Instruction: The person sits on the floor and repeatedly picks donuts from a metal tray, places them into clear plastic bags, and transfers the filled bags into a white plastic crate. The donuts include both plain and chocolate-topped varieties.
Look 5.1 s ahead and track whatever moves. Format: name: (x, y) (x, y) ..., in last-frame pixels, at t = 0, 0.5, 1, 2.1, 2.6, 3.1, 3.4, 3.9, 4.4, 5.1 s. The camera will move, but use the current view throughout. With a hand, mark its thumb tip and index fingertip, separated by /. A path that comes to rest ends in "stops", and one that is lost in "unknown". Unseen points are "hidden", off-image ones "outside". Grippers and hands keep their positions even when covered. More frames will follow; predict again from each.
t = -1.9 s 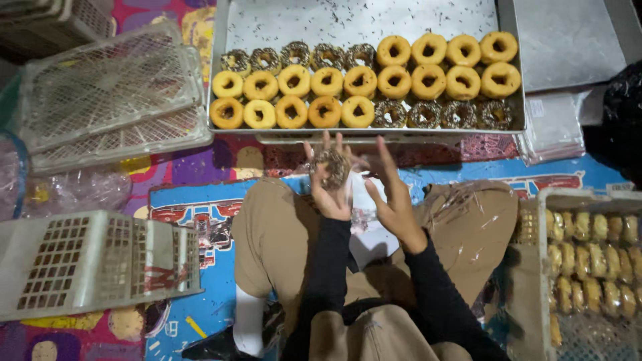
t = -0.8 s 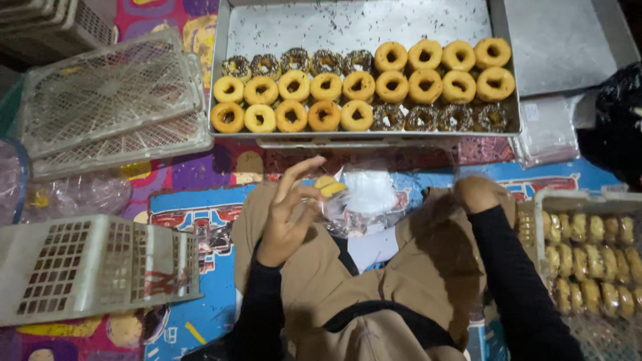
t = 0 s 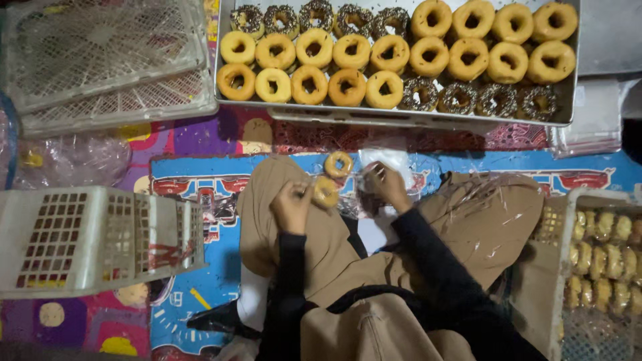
bagged donut: (338, 164) hidden hidden hidden hidden hidden hidden hidden (344, 163) outside
bagged chocolate donut: (324, 192) (344, 158) (337, 156) (337, 156) (337, 156) (337, 156) (337, 156) (337, 156) (351, 159) outside
chocolate sprinkle donut: (384, 89) (384, 89) (384, 89) (343, 151) (408, 202) (374, 198) (350, 190) (318, 186) (344, 154) outside
clear plastic bag: hidden (378, 167) (365, 168) (343, 150) (414, 204) (383, 208) (351, 187) (318, 189) (347, 154) outside
left hand: (310, 188)/(303, 190) (359, 160)/(344, 138) (359, 153)/(356, 138) (333, 153)/(317, 117) (400, 190)/(394, 182) (381, 200)/(382, 198) (336, 157)/(336, 156) (307, 187)/(300, 191) (346, 141)/(339, 139) (524, 255)/(526, 242)
right hand: (371, 174)/(370, 170) (395, 167)/(393, 166) (366, 203)/(359, 179) (357, 186)/(385, 133) (439, 178)/(427, 156) (430, 185)/(433, 166) (407, 193)/(403, 151) (337, 192)/(338, 199) (353, 158)/(369, 158) (606, 352)/outside

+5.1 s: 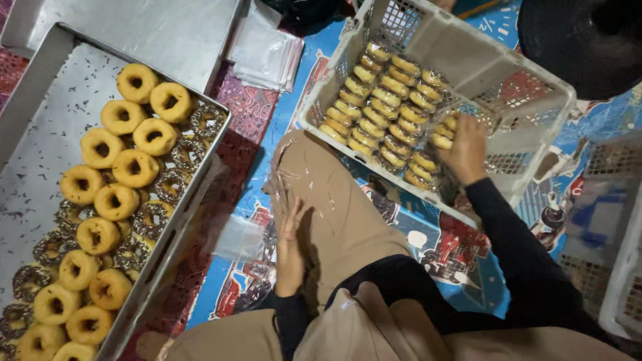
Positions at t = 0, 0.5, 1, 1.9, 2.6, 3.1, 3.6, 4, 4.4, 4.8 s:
chocolate sprinkle donut: (109, 289) (109, 289) (109, 289) (109, 289) (144, 328) (148, 350) (184, 338) (158, 354) outside outside
clear plastic bag: hidden hidden (224, 250) (166, 329) (157, 354) (145, 348) (172, 358) outside outside outside
left hand: (289, 233)/(297, 201) (180, 330)/(199, 294) outside (162, 343)/(140, 335) outside/(133, 360) outside outside outside outside outside
right hand: (434, 144)/(449, 112) (395, 134)/(409, 92) (212, 243)/(208, 241) (188, 342)/(146, 332) outside/(88, 316) outside (157, 359)/outside outside (218, 265)/(181, 258) outside/(147, 360)

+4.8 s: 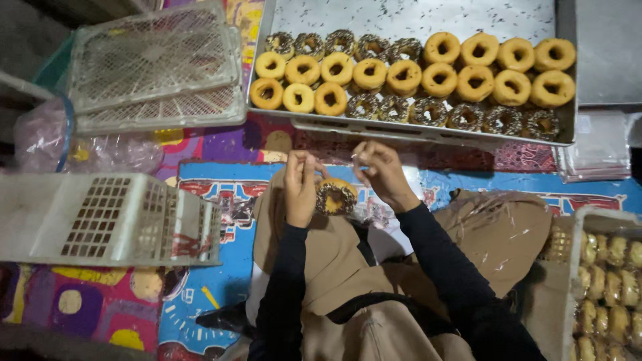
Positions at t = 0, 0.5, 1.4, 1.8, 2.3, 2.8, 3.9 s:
chocolate sprinkle donut: (335, 197) (318, 187) (337, 173) (337, 173) (337, 173) hidden hidden
chocolate sprinkle donut: (330, 99) (330, 99) (330, 99) (330, 99) (321, 92) (350, 161) (421, 186)
clear plastic bag: (335, 185) (318, 188) (337, 173) (337, 173) (337, 173) hidden hidden
clear plastic bag: hidden hidden (380, 178) (404, 158) (280, 155) (306, 151) (413, 189)
left hand: (312, 160)/(314, 160) (303, 186)/(298, 190) (374, 175)/(363, 163) (415, 182)/(417, 167) (251, 146)/(260, 143) (276, 145)/(293, 127) (413, 196)/(408, 188)
right hand: (356, 163)/(359, 163) (342, 190)/(341, 196) (390, 174)/(387, 171) (412, 178)/(400, 153) (308, 96)/(310, 78) (340, 165)/(384, 106) (416, 204)/(420, 190)

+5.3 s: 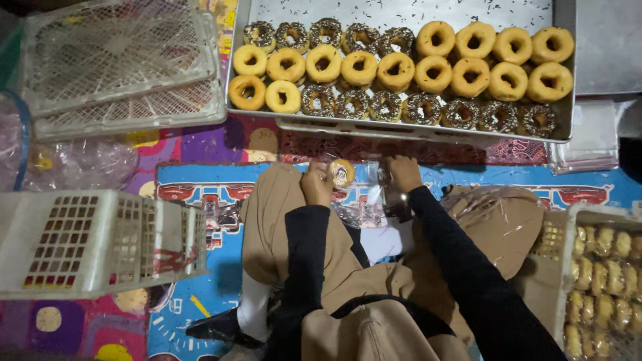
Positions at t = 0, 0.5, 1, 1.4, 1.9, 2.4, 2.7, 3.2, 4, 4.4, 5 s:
chocolate sprinkle donut: (340, 173) (342, 176) (342, 176) (342, 176) (342, 176) (342, 176) (342, 176) (342, 176) (342, 176) (342, 176) (357, 181)
chocolate sprinkle donut: (282, 97) (282, 97) (282, 97) (325, 102) (349, 158) (319, 160) (382, 186) (403, 187) (330, 205) (317, 213) (358, 175)
clear plastic bag: (379, 175) (421, 183) (264, 160) (272, 152) (316, 161) (320, 161) (374, 181) (398, 191) (332, 194) (317, 215) (358, 175)
left hand: (331, 168)/(322, 167) (415, 182)/(416, 180) (237, 159)/(247, 154) (242, 161)/(254, 152) (289, 158)/(310, 136) (321, 162)/(304, 129) (339, 165)/(340, 147) (386, 225)/(391, 212) (318, 162)/(314, 163) (302, 214)/(294, 220) (364, 162)/(354, 157)
right hand: (387, 172)/(389, 162) (416, 194)/(407, 181) (282, 130)/(284, 103) (305, 120)/(321, 76) (348, 182)/(393, 119) (345, 184)/(352, 147) (376, 201)/(369, 156) (402, 214)/(400, 202) (362, 192)/(359, 172) (335, 215)/(335, 225) (359, 179)/(370, 172)

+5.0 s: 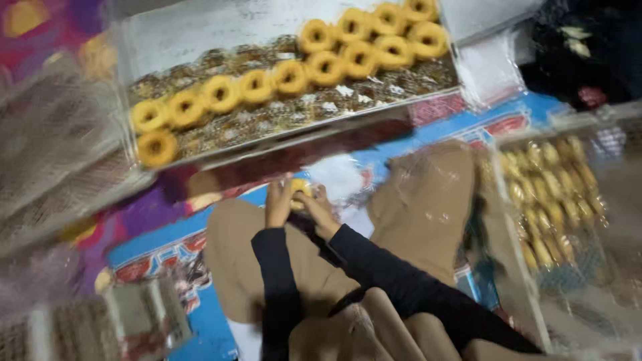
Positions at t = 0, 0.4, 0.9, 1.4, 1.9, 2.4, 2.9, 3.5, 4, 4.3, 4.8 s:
chocolate sprinkle donut: (299, 199) (560, 212) (580, 224) hidden hidden hidden hidden hidden hidden hidden hidden
chocolate sprinkle donut: (299, 194) (569, 208) (590, 224) hidden hidden hidden hidden hidden hidden hidden hidden
chocolate sprinkle donut: (299, 187) (586, 202) (605, 221) hidden hidden hidden hidden hidden hidden hidden hidden
chocolate sprinkle donut: (156, 148) (156, 148) (156, 148) (156, 148) (156, 148) (156, 148) (150, 162) (251, 202) (324, 212) (321, 181) (310, 241)
clear plastic bag: (299, 187) (583, 202) (604, 221) hidden hidden hidden hidden hidden hidden hidden hidden
clear plastic bag: hidden hidden hidden (335, 172) (330, 178) (319, 175) (180, 253) (247, 195) (317, 207) (321, 188) (309, 238)
left hand: (295, 174)/(287, 172) (445, 222)/(437, 180) (325, 185)/(328, 176) (287, 213)/(291, 205) (319, 193)/(317, 188) (327, 194)/(322, 177) (146, 269)/(150, 258) (220, 209)/(209, 188) (284, 192)/(276, 173) (319, 208)/(307, 212) (308, 250)/(303, 245)
right hand: (296, 192)/(307, 180) (542, 222)/(586, 201) (595, 224)/(615, 222) (342, 166)/(337, 156) (333, 167)/(336, 165) (307, 197)/(296, 164) (147, 174)/(131, 146) (262, 219)/(251, 167) (312, 209)/(287, 178) (336, 196)/(323, 186) (360, 190)/(355, 178)

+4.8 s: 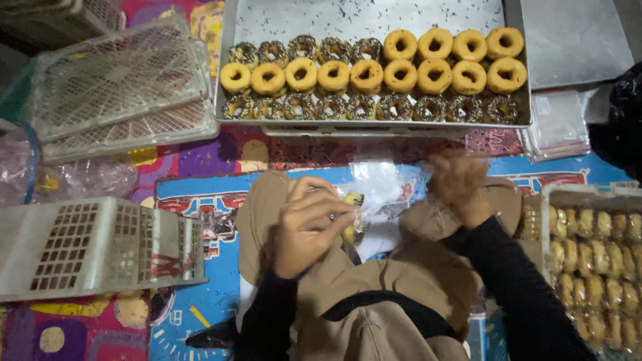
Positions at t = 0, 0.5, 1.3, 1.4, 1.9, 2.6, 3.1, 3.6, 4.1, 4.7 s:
chocolate sprinkle donut: (352, 213) (314, 188) (338, 170) (330, 171) stops
chocolate sprinkle donut: (301, 73) (301, 73) (301, 73) (301, 73) (301, 73) (298, 133) (306, 166) (379, 206) (341, 203) (302, 186)
clear plastic bag: (352, 209) (315, 182) (338, 171) (330, 175) stops
clear plastic bag: hidden hidden (371, 177) (371, 171) (331, 164) (271, 164) (307, 166) (377, 199) (343, 202) (302, 187)
left hand: (354, 212)/(352, 205) (296, 169)/(295, 175) (343, 167)/(332, 154) (366, 168)/(356, 159) (304, 165)/(307, 156) (246, 164)/(261, 151) (301, 169)/(282, 143) (362, 191)/(353, 184) (344, 204)/(344, 195) (288, 192)/(284, 194)
right hand: (404, 196)/(406, 182) (338, 175)/(340, 181) (379, 173)/(381, 171) (383, 180)/(380, 176) (330, 195)/(329, 173) (306, 151)/(328, 94) (330, 174)/(331, 139) (381, 182)/(374, 149) (395, 200)/(391, 195) (329, 189)/(326, 194)

